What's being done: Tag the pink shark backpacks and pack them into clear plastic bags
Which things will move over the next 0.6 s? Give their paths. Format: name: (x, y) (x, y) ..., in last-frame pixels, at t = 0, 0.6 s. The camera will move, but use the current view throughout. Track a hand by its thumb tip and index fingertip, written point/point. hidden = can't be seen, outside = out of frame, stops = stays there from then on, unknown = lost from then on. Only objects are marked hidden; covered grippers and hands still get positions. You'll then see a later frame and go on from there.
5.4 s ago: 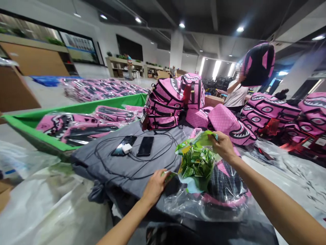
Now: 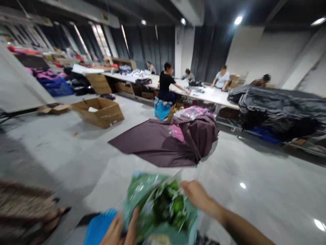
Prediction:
green plastic bag of sachets: (160, 208) (217, 166)
left hand: (144, 201)/(142, 198) (208, 147)/(204, 159)
right hand: (183, 192)/(183, 200) (227, 166)/(224, 165)

